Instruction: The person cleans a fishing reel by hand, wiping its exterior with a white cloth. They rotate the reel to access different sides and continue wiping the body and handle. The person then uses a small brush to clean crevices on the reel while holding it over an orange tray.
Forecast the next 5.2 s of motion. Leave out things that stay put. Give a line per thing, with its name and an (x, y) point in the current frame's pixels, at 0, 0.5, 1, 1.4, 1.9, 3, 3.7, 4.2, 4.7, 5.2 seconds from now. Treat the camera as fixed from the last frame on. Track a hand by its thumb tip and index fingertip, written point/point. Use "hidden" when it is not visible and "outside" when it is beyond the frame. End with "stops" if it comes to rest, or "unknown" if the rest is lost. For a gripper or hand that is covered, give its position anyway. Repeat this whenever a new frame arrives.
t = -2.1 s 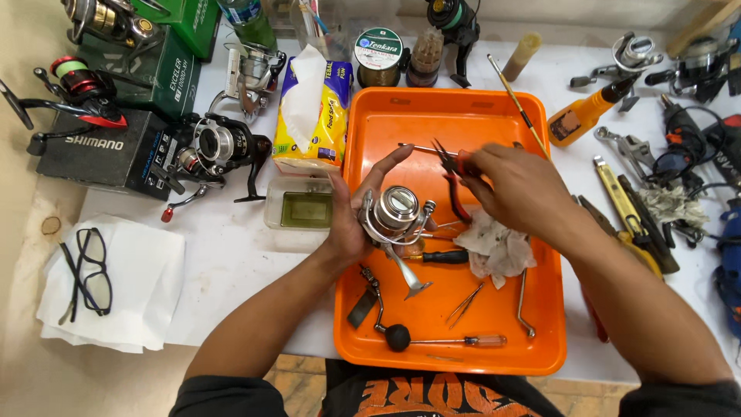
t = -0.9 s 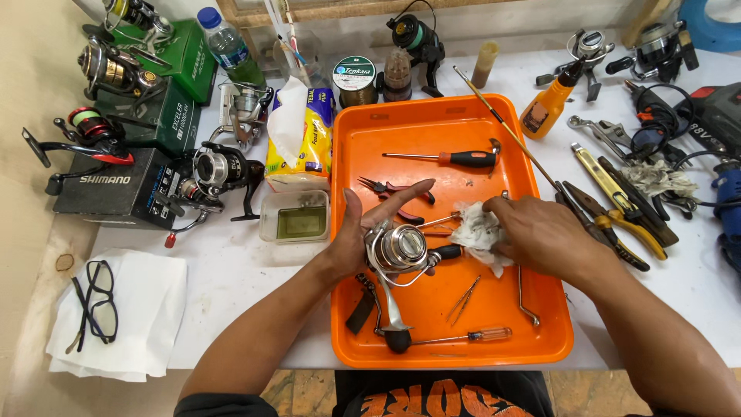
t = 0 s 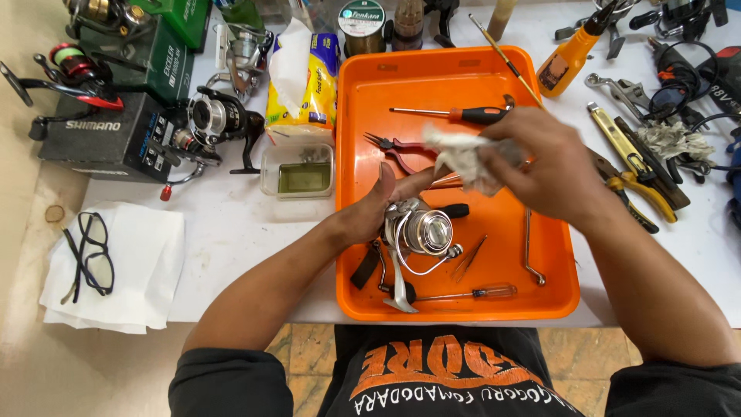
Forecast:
silver spinning fishing reel: (421, 234) (414, 244) (406, 234) (367, 179) (362, 181) (371, 192) (372, 196) (374, 198) (381, 193) (383, 190)
white wiping tissue: (465, 158) (423, 188) (370, 179) (318, 119) (325, 121) (336, 127) (339, 131) (341, 132) (351, 132) (354, 130)
dirty crumpled tissue: hidden hidden hidden (386, 133) (382, 126) (398, 145) (400, 150) (402, 151) (407, 147) (410, 144)
thin red-handled brush: hidden hidden hidden (434, 191) (435, 175) (451, 192) (451, 184) stops
left hand: (384, 170)/(457, 170) (380, 177)/(446, 211) (401, 189)/(400, 208) (377, 124)/(395, 126) (341, 120)/(358, 101) (354, 134)/(369, 117) (357, 137)/(375, 122) (359, 132)/(380, 122) (373, 129)/(396, 135) (379, 134)/(415, 132)
right hand: (484, 159)/(485, 145) (446, 187)/(437, 166) (402, 195)/(375, 157) (454, 190)/(455, 189) (471, 189)/(471, 184) (489, 217)/(488, 202) (479, 193)/(457, 189) (480, 184)/(460, 184) (470, 193)/(459, 188) (476, 185)/(472, 179)

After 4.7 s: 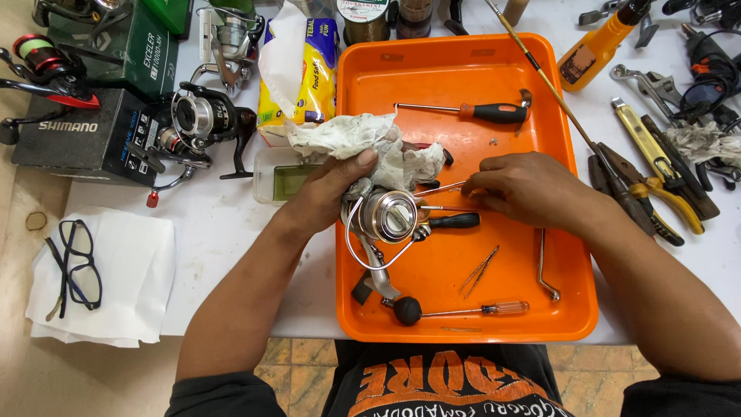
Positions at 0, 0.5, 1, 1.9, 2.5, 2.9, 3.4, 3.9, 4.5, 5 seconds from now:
silver spinning fishing reel: (386, 217) (388, 220) (391, 221) (398, 222) (395, 223) (396, 222) (395, 222) (396, 222) (412, 240) (428, 262)
white wiping tissue: (351, 138) (356, 138) (359, 141) (368, 144) (364, 145) (365, 144) (365, 144) (366, 144) (389, 165) (414, 182)
dirty crumpled tissue: (415, 164) (419, 167) (423, 170) (430, 171) (427, 172) (428, 171) (427, 171) (429, 171) (444, 192) hidden
left hand: (376, 146)/(403, 150) (383, 159)/(425, 150) (386, 166)/(431, 149) (395, 166)/(436, 150) (389, 165)/(414, 147) (395, 167)/(437, 148) (393, 167)/(423, 150) (394, 167)/(437, 149) (415, 184)/(437, 178) (434, 209)/(452, 226)
right hand: (481, 203)/(468, 197) (488, 195)/(484, 188) (508, 180)/(510, 154) (497, 195)/(488, 177) (493, 190)/(482, 178) (491, 199)/(480, 175) (492, 200)/(479, 178) (499, 197)/(480, 177) (498, 166)/(495, 121) (449, 195)/(436, 189)

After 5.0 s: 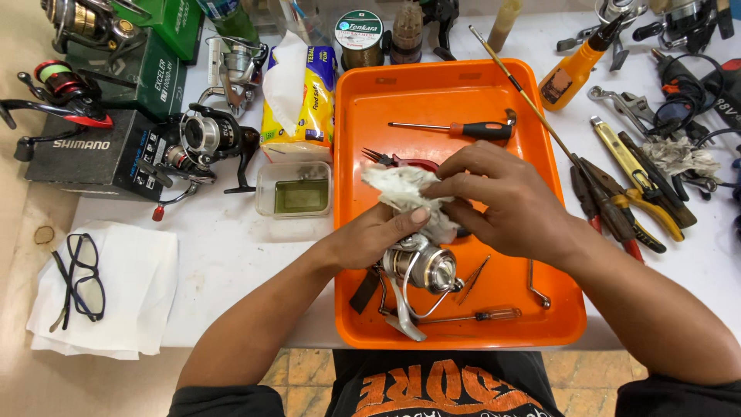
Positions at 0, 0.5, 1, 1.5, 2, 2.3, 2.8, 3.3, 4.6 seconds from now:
silver spinning fishing reel: (421, 266) (413, 216) (412, 220) (413, 219) (418, 206) (372, 159) (400, 194) (402, 185) (393, 196)
white wiping tissue: (408, 192) (462, 173) (449, 207) (450, 214) (469, 181) (471, 161) (429, 234) (433, 237) (458, 185)
left hand: (426, 217)/(444, 233) (393, 191)/(417, 150) (432, 227)/(426, 157) (442, 253)/(421, 158) (405, 201)/(413, 150) (346, 150)/(372, 134) (372, 176)/(404, 155) (446, 235)/(372, 132) (400, 173)/(392, 161)
right hand: (440, 203)/(427, 198) (507, 183)/(483, 158) (470, 229)/(462, 205) (469, 226)/(470, 226) (494, 200)/(479, 189) (488, 181)/(482, 175) (427, 220)/(436, 214) (449, 212)/(447, 221) (474, 185)/(468, 200)

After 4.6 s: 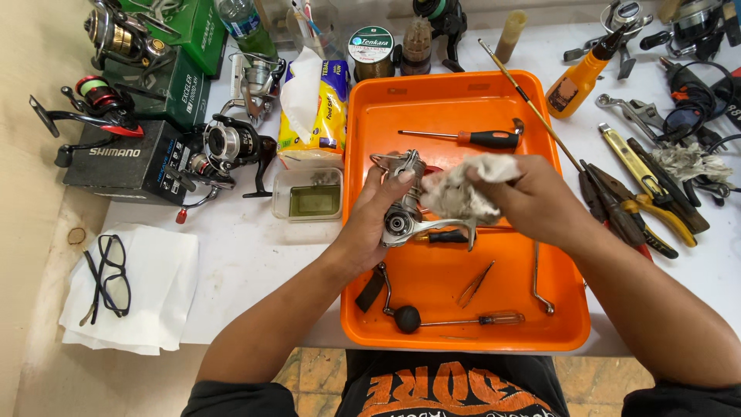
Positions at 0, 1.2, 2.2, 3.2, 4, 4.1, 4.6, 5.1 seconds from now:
silver spinning fishing reel: (402, 199) (415, 214) (419, 239) (426, 231) (394, 187) (392, 188) (397, 178) (418, 164)
white wiping tissue: (465, 189) (442, 196) (433, 214) (464, 171) (440, 208) (451, 201) (452, 190) (492, 161)
left hand: (408, 177)/(401, 166) (382, 176)/(415, 150) (447, 243)/(394, 147) (451, 269)/(436, 210) (372, 161)/(364, 156) (364, 174)/(395, 167) (369, 185)/(405, 155) (443, 249)/(440, 177)
right hand: (480, 189)/(475, 204) (450, 219)/(450, 209) (441, 265)/(425, 233) (473, 195)/(457, 207) (449, 218)/(429, 210) (453, 216)/(455, 194) (437, 230)/(441, 193) (458, 193)/(462, 181)

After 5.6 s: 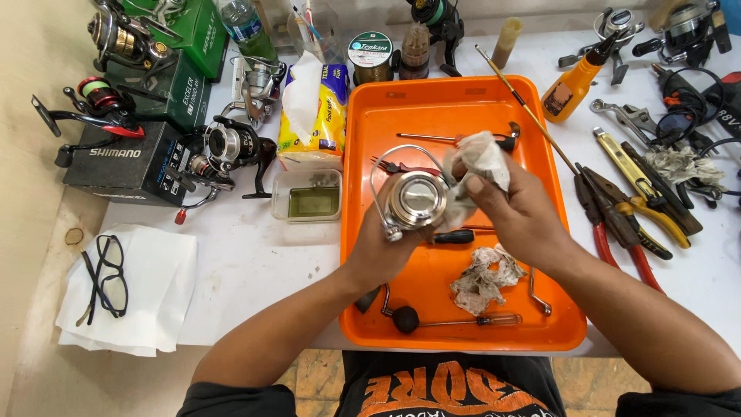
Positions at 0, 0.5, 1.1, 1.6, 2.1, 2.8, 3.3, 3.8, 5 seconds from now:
silver spinning fishing reel: (417, 200) (455, 197) (452, 236) (465, 212) (462, 157) (441, 157) (432, 149) (426, 188) (437, 165)
white wiping tissue: (477, 168) (477, 229) (446, 197) (425, 220) (412, 187) (413, 194) (405, 185) (400, 227) (400, 216)
left hand: (438, 223)/(427, 184) (468, 263)/(445, 165) (467, 264)/(450, 200) (437, 235)/(433, 231) (409, 214)/(427, 182) (418, 193)/(410, 199) (407, 183)/(405, 191) (410, 210)/(408, 157) (430, 203)/(419, 195)
right hand: (474, 183)/(461, 170) (492, 163)/(471, 194) (472, 182)/(456, 183) (474, 176)/(452, 179) (492, 164)/(488, 182) (490, 173)/(469, 161) (475, 170)/(454, 187) (485, 169)/(464, 174) (507, 145)/(474, 139)

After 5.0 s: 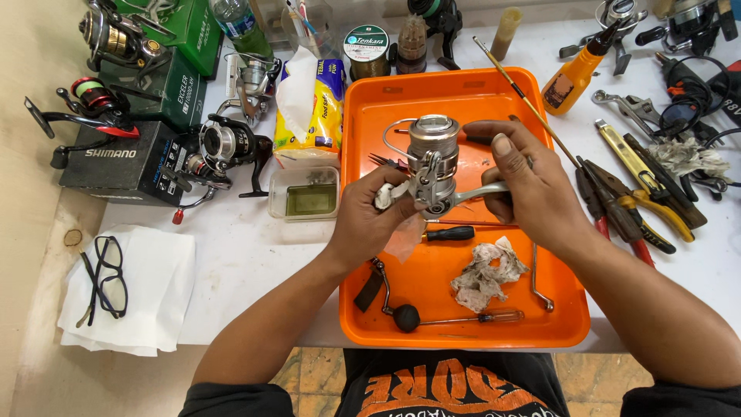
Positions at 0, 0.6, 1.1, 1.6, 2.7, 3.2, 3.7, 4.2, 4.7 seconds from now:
silver spinning fishing reel: (433, 162) (419, 167) (423, 184) (438, 152) (427, 174) (416, 188) (439, 175) (460, 139) (462, 131)
white wiping tissue: (396, 214) (385, 193) (383, 207) (377, 202) (380, 223) (387, 240) (386, 206) (364, 152) (376, 176)
left hand: (426, 202)/(415, 193) (430, 207)/(389, 167) (390, 188)/(404, 180) (384, 174)/(385, 167) (392, 200)/(398, 145) (427, 229)/(425, 177) (402, 179)/(402, 151) (355, 159)/(355, 111) (371, 175)/(373, 162)
right hand: (503, 142)/(470, 136) (484, 157)/(457, 154) (497, 156)/(455, 151) (507, 129)/(467, 130) (494, 144)/(451, 145) (482, 159)/(446, 156) (516, 139)/(462, 139) (536, 117)/(489, 120) (541, 109)/(495, 112)

